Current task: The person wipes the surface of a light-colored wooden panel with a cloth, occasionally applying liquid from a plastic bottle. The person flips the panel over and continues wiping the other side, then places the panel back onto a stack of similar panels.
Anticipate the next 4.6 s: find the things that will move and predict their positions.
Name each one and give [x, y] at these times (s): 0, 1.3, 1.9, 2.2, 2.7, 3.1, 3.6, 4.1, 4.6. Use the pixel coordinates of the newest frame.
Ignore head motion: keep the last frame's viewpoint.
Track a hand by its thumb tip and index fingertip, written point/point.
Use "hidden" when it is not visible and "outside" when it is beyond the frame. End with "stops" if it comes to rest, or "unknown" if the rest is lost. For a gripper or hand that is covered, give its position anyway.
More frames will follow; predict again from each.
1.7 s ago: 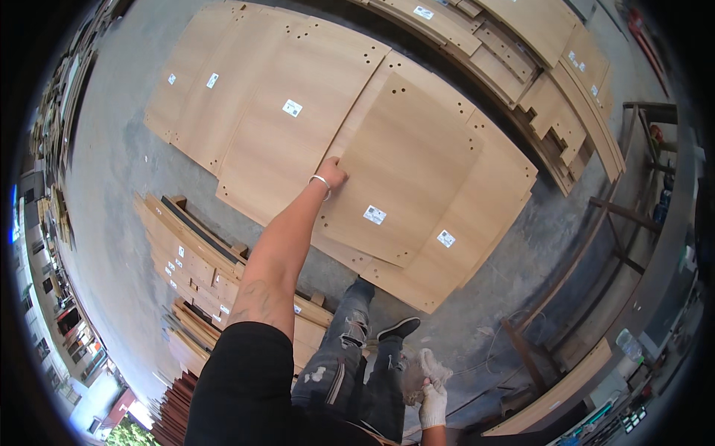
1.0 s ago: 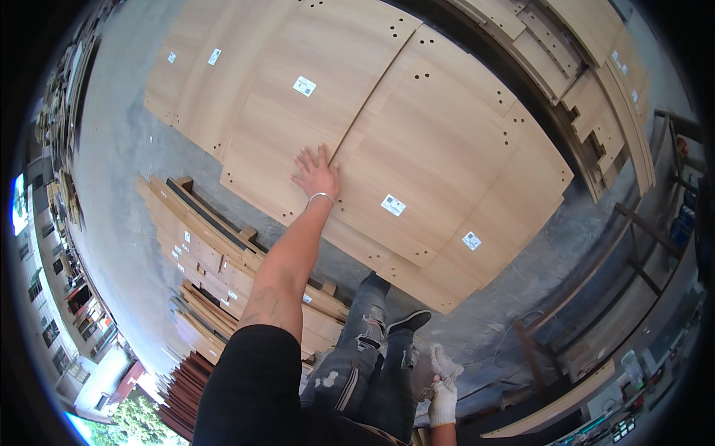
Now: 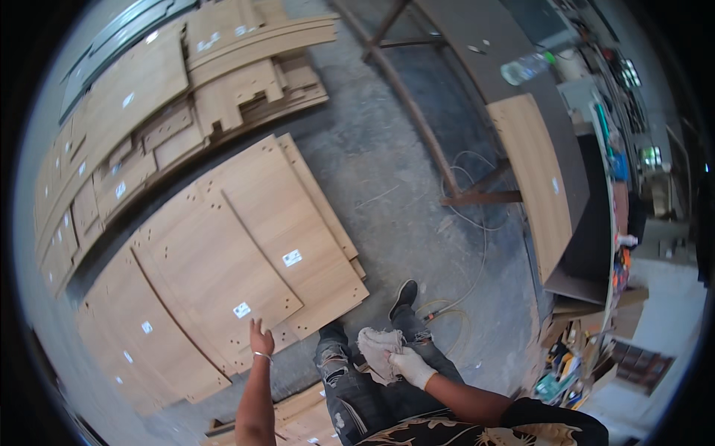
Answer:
gray wiping cloth: [378, 351] [515, 297] [535, 267] [527, 288] [479, 174] [494, 211] [520, 279] [545, 267] [555, 232]
left hand: [268, 332]/[259, 318] [492, 220]/[502, 199] [469, 82]/[465, 57] [493, 82]/[486, 69] [512, 168]/[523, 162] [515, 165]/[526, 156] [510, 164]/[520, 152] [510, 170]/[520, 156] [515, 183]/[520, 165]
right hand: [385, 354]/[379, 353] [517, 317]/[507, 309] [540, 291]/[526, 281] [530, 311]/[522, 304] [472, 177]/[476, 161] [493, 214]/[498, 200] [509, 270]/[516, 274] [535, 255]/[539, 260] [539, 230]/[546, 233]

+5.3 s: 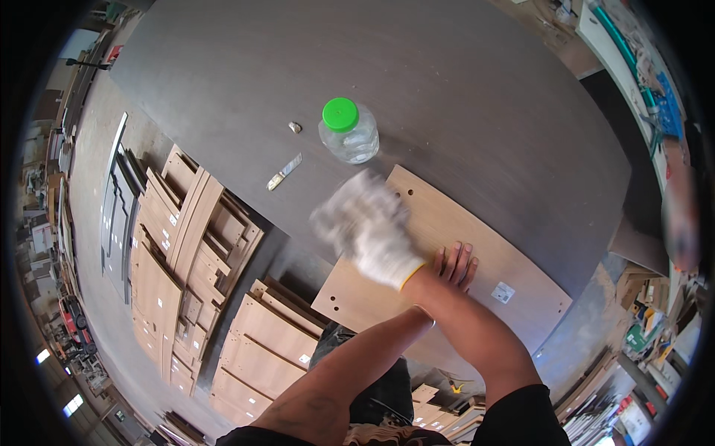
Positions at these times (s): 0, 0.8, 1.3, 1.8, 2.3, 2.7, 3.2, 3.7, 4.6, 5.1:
gray wiping cloth: [355, 212] [335, 301] [414, 224] [393, 245] [410, 259] stops
small pale lump of filler: [295, 127] [295, 127] [295, 127] [295, 127] [303, 159] [389, 235] [407, 207] [413, 168] hidden hidden
left hand: [466, 288]/[474, 258] [478, 289]/[484, 258] [428, 319]/[439, 303] [288, 175]/[298, 162] [306, 171]/[301, 165] [391, 241]/[382, 231] [406, 217]/[406, 199] [411, 225]/[399, 197] [414, 231]/[404, 198] [419, 236]/[407, 199]
right hand: [357, 241]/[350, 217] [357, 300]/[338, 285] [400, 260]/[404, 224] [402, 275]/[396, 258] [431, 255]/[428, 249] [424, 249]/[421, 242] [412, 207]/[411, 202] [419, 171]/[417, 163] [426, 173]/[426, 170] [426, 173]/[430, 165]

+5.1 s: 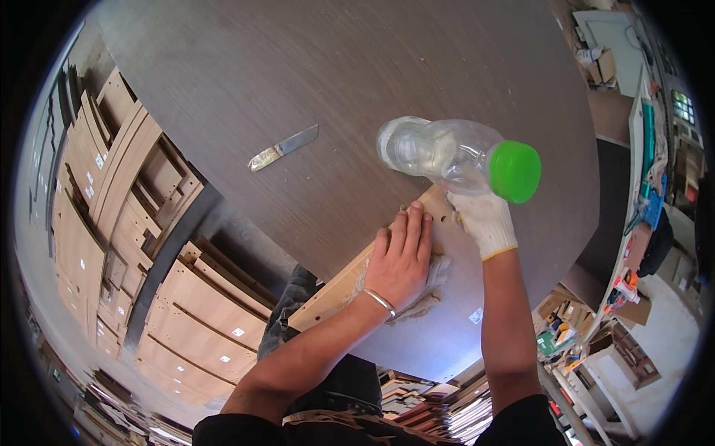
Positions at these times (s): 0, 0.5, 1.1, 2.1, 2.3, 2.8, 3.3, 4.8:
small pale lump of filler: hidden [471, 204] hidden [437, 376] stops
left hand: [421, 255]/[424, 215] [414, 248]/[419, 211] [432, 246]/[463, 230] unknown
right hand: [449, 188]/[453, 179] [460, 201]/[456, 198] [415, 359]/[413, 354] [429, 376]/[430, 369] stops

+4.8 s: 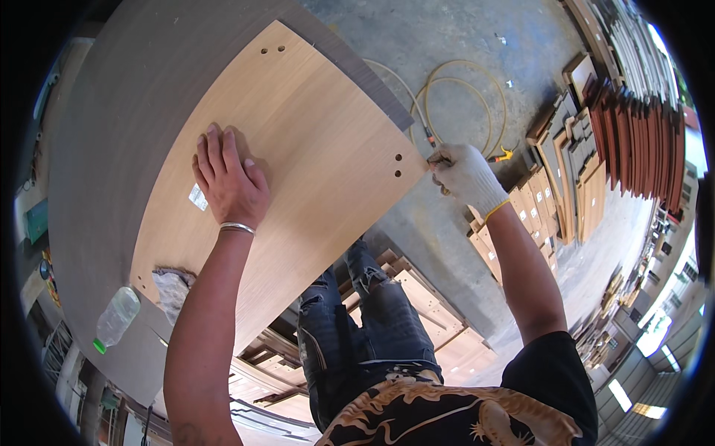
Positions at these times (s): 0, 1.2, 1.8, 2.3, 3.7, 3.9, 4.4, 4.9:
right hand: [437, 167]/[433, 168] [437, 169]/[427, 166] [427, 176]/[424, 173] [428, 177]/[430, 174] [423, 175]/[431, 175] [386, 261]/[397, 258] [396, 263]/[391, 266] [385, 288]/[377, 284]

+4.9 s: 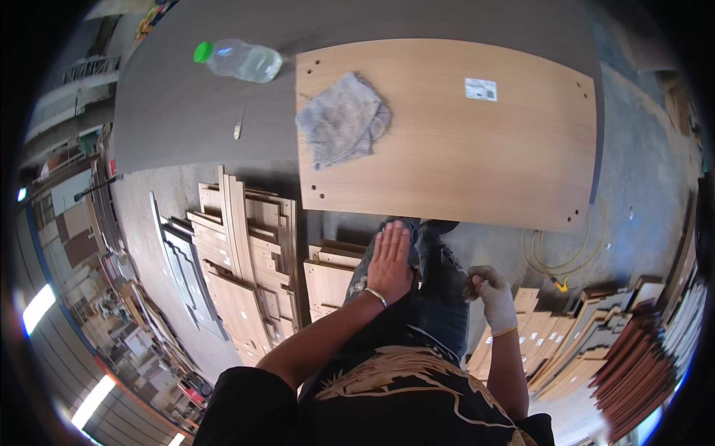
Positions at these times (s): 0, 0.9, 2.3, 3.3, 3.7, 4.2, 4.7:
gray wiping cloth: [342, 119] [342, 119] [371, 204] [385, 178] [524, 216] [519, 213] [525, 212]
left hand: [407, 264]/[410, 229] [392, 234]/[351, 207] [422, 265]/[413, 250] [359, 212]/[353, 202] [344, 170]/[350, 169] [345, 173]/[347, 165] [349, 174]/[351, 166]
right hand: [478, 277]/[471, 270] [278, 132]/[282, 128] [402, 205]/[377, 205] [417, 193]/[395, 187] [534, 231]/[517, 216] stops

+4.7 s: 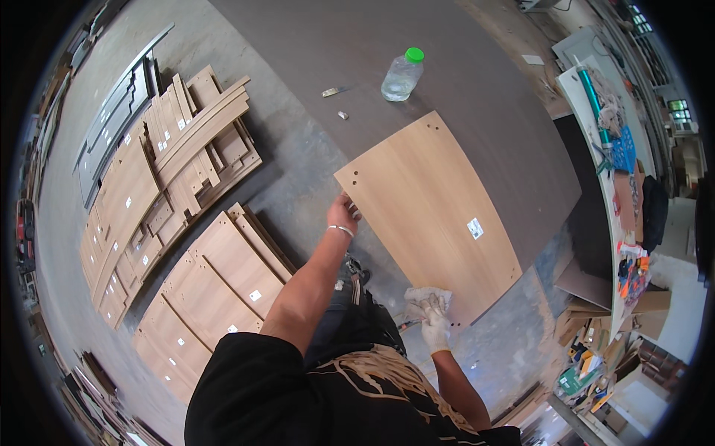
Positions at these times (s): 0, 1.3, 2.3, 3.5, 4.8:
light wooden panel with drilled corners: [433, 217] [433, 217] [433, 217] [436, 238] [450, 234]
gray wiping cloth: [428, 303] [412, 287] [334, 197] [331, 381] [343, 370]
left hand: [344, 192]/[350, 188] [344, 198]/[351, 193] [330, 176]/[320, 179] [397, 253]/[420, 256] [493, 207]/[481, 189]
right hand: [425, 319]/[421, 302] [410, 301]/[405, 284] [315, 210]/[314, 191] [331, 383]/[338, 377] [343, 385]/[347, 374]

